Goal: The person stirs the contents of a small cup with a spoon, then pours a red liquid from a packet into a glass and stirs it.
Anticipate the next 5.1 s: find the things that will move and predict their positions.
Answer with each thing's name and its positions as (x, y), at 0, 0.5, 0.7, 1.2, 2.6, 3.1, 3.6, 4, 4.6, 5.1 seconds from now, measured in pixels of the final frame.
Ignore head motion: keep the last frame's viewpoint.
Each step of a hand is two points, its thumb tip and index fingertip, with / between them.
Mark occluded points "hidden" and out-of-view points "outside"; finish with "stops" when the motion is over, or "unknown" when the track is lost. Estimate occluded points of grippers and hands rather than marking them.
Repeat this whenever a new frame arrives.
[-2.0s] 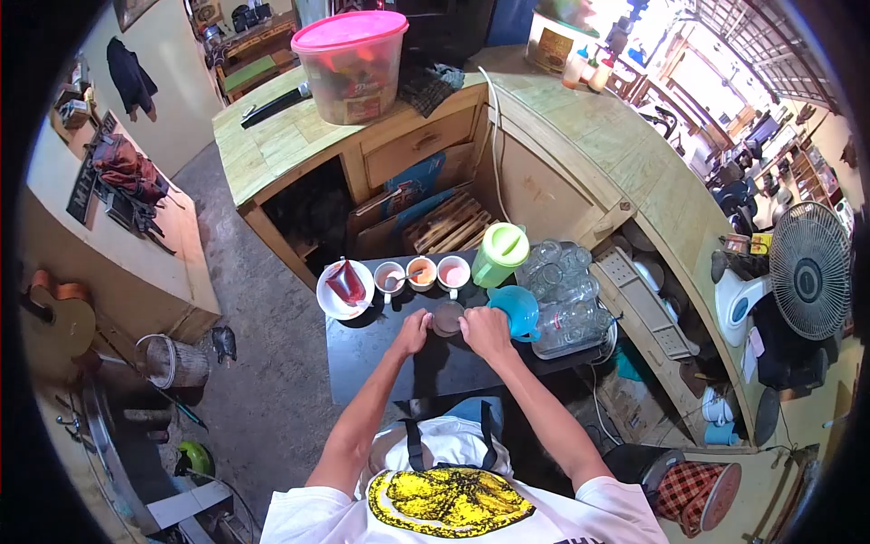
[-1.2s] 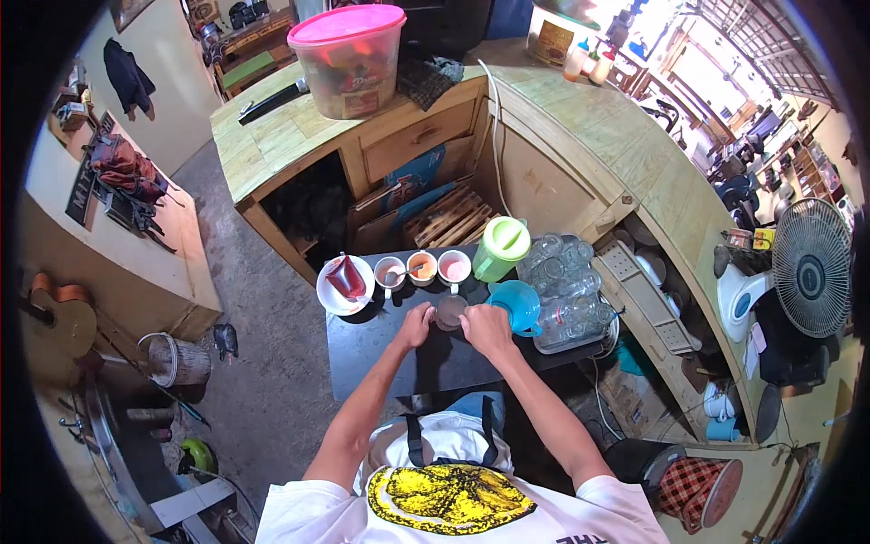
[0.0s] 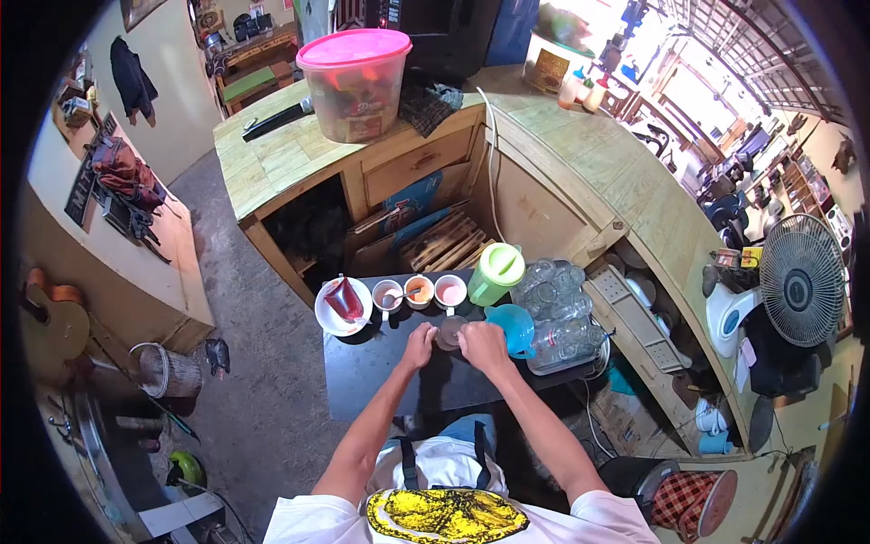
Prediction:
metal spoon: hidden hidden hidden hidden (430, 371) (405, 371) (405, 367) (398, 372) (381, 364) (355, 375)
clear glass mug: hidden hidden hidden hidden hidden hidden hidden hidden (558, 400) (416, 360)
left hand: (434, 328)/(432, 335) (436, 326)/(431, 330) (437, 324)/(432, 329) (410, 337)/(406, 339) (457, 388)/(463, 388) (429, 388)/(436, 393) (423, 383)/(429, 389) (416, 392)/(422, 398) (399, 382)/(406, 387) (374, 393)/(379, 397)
right hand: (460, 336)/(467, 338) (456, 325)/(465, 324) (458, 324)/(468, 322) (481, 329)/(490, 330) (469, 390)/(460, 397) (549, 355)/(548, 355) (557, 335)/(558, 320) (564, 330)/(565, 330) (577, 405)/(553, 369) (403, 376)/(415, 347)

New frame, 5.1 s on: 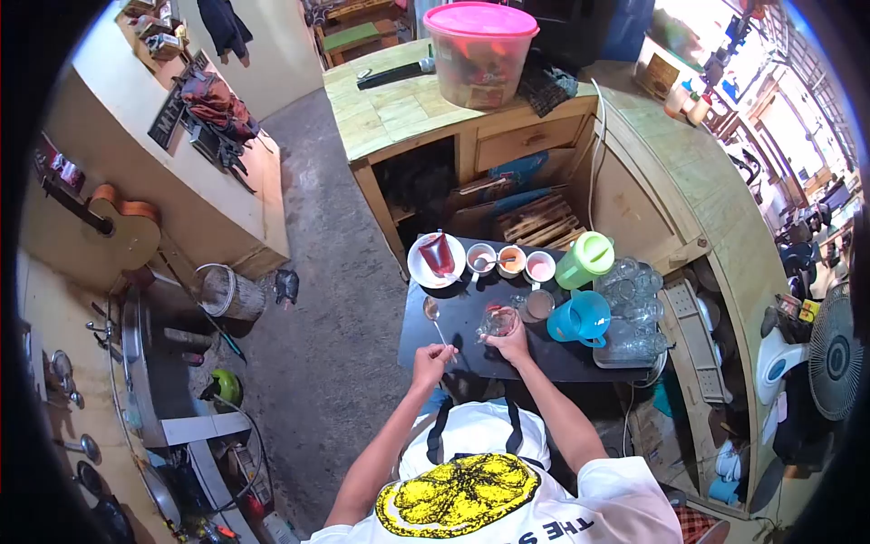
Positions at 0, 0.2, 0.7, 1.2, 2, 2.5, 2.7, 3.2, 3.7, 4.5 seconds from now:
metal spoon: (438, 326) (441, 330) (448, 334) (475, 327) (499, 341) (514, 343) (515, 334) (518, 310) (514, 320) (517, 320)
plastic packet of red syrup: (436, 254) (436, 254) (436, 254) (436, 254) (435, 252) (440, 246) (433, 247) (426, 286) (455, 314) (474, 300)
left hand: (452, 347)/(455, 352) (455, 350)/(459, 355) (459, 352)/(465, 359) (486, 348)/(490, 357) (453, 262)/(431, 261) (453, 251)/(426, 245) (448, 246)/(422, 242) (410, 274)/(424, 263) (459, 298)/(465, 300) (488, 293)/(473, 288)
right hand: (482, 337)/(499, 312) (476, 339)/(496, 312) (500, 351)/(514, 333) (486, 360)/(491, 350) (502, 376)/(499, 368) (514, 377)/(511, 370) (520, 366)/(516, 363) (528, 331)/(524, 344) stops

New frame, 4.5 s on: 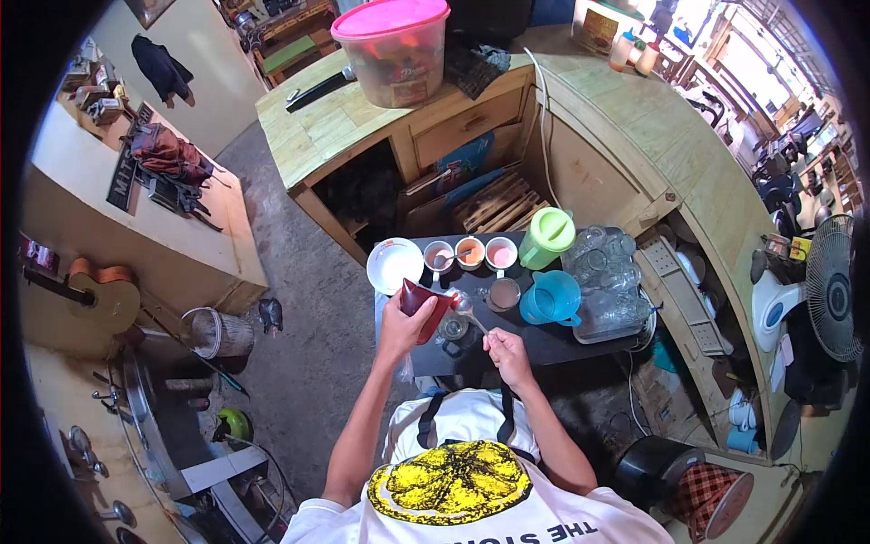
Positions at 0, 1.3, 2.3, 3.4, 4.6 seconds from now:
metal spoon: (474, 318) (470, 319) (469, 319) (484, 331) (476, 339)
plastic packet of red syrup: (424, 307) (416, 311) (406, 308) (407, 260) (401, 264)
left hand: (434, 299)/(422, 295) (427, 304)/(415, 297) (412, 296)/(407, 292) (416, 266)/(406, 255) (439, 345)/(438, 339)
right hand: (489, 334)/(487, 348) (488, 337)/(484, 353) (487, 339)/(482, 354) (497, 350)/(491, 364) (493, 346)/(493, 353)

